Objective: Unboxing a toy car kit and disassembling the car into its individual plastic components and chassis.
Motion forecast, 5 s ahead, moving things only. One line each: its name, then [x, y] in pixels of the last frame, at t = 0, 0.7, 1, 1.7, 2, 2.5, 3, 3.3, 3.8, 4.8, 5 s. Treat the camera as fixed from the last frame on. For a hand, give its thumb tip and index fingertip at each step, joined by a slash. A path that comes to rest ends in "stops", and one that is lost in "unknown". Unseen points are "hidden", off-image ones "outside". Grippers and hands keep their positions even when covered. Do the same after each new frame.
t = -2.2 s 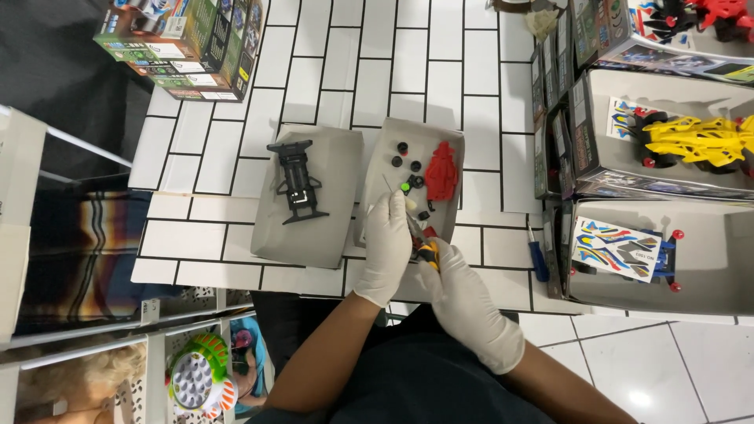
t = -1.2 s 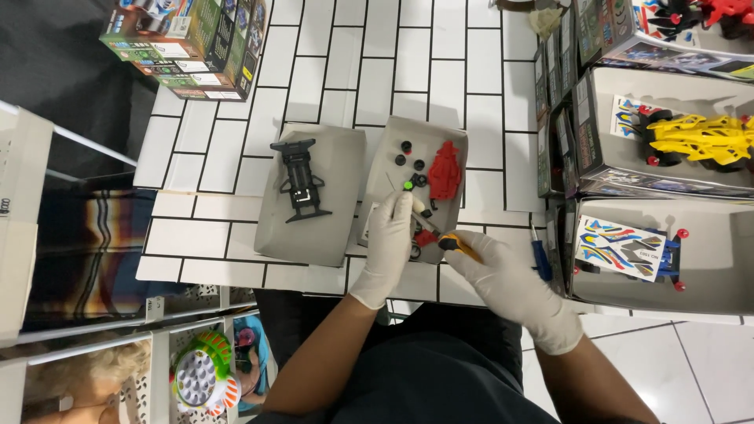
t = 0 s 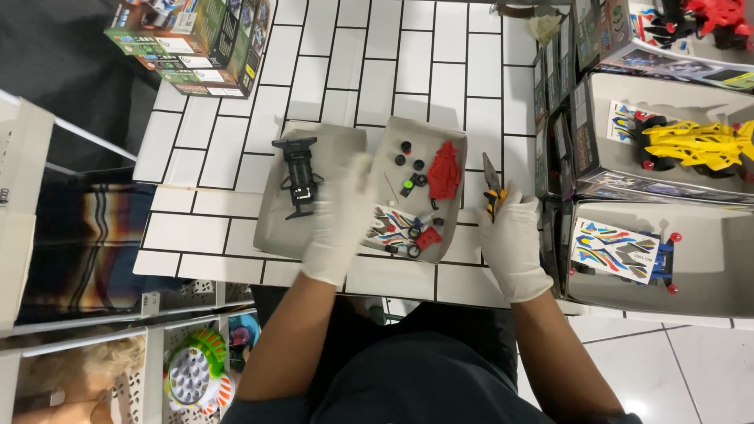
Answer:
yellow-handled pliers: [495, 194] [476, 205] [472, 218] stops
black toy car chassis: [298, 178] [302, 160] [331, 164] [384, 180] [384, 177] [382, 175] [378, 174] [378, 175] stops
left hand: [367, 173]/[359, 153] [322, 177]/[297, 159] [337, 160]/[324, 146] [381, 190]/[382, 175] [380, 192]/[384, 174] [378, 190]/[382, 173] [378, 190]/[382, 174] [376, 191]/[379, 176] [377, 192]/[380, 176] [378, 197]/[382, 178] [377, 198]/[381, 179]
right hand: [480, 212]/[513, 190] [471, 217]/[482, 187] [427, 230]/[419, 202] [402, 212]/[390, 199] [404, 214]/[390, 201] [400, 213]/[390, 205] [398, 210]/[391, 204] [396, 208]/[389, 200] [397, 212]/[389, 202] [397, 216]/[394, 210] [396, 215]/[394, 212]

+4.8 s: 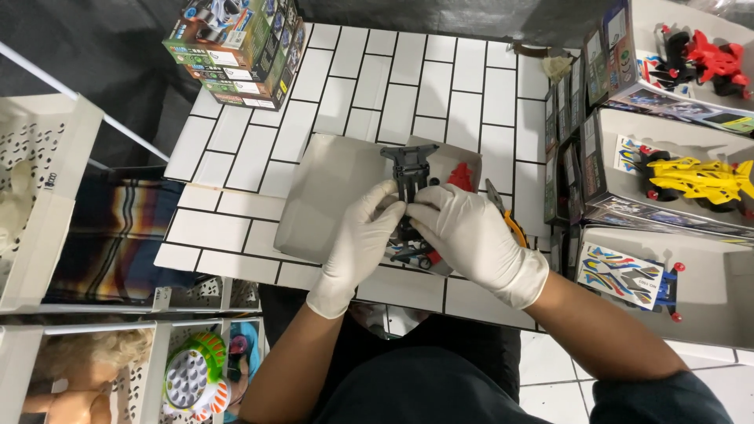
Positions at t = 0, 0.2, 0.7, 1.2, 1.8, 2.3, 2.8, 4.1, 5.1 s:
black toy car chassis: [410, 183] [410, 183] [403, 180] [382, 185] [406, 183] [393, 183] [420, 204] hidden hidden
toy kit box lid: [329, 198] [329, 198] [329, 198] [329, 198] [329, 198] [329, 198] [329, 198] [435, 159] [412, 183]
left hand: [402, 204]/[407, 187] [402, 204]/[406, 187] [401, 202]/[403, 183] [375, 189]/[372, 174] [396, 195]/[394, 179] [389, 193]/[386, 175] [391, 190]/[387, 172] [400, 214]/[381, 184] [415, 245]/[376, 213]
right hand: [419, 223]/[416, 217] [418, 222]/[417, 218] [415, 215]/[417, 213] [424, 216]/[425, 205] [418, 222]/[413, 204] [426, 210]/[424, 199] [478, 221]/[468, 208] [510, 199]/[478, 195] [442, 194]/[446, 211]

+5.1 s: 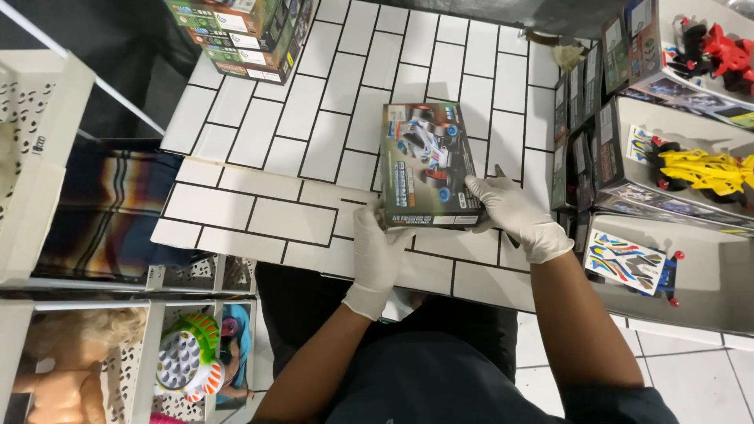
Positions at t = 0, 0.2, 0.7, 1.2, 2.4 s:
toy kit box lid: [429, 163] [433, 165] [442, 168] [445, 171] [351, 61]
left hand: [427, 226]/[389, 193] [418, 231]/[384, 202] [410, 237]/[389, 194] [410, 240]/[404, 197] [317, 111]/[290, 110]
right hand: [459, 175]/[459, 193] [470, 182]/[471, 195] [470, 202]/[491, 202] [474, 215]/[487, 210] [380, 113]/[391, 88]

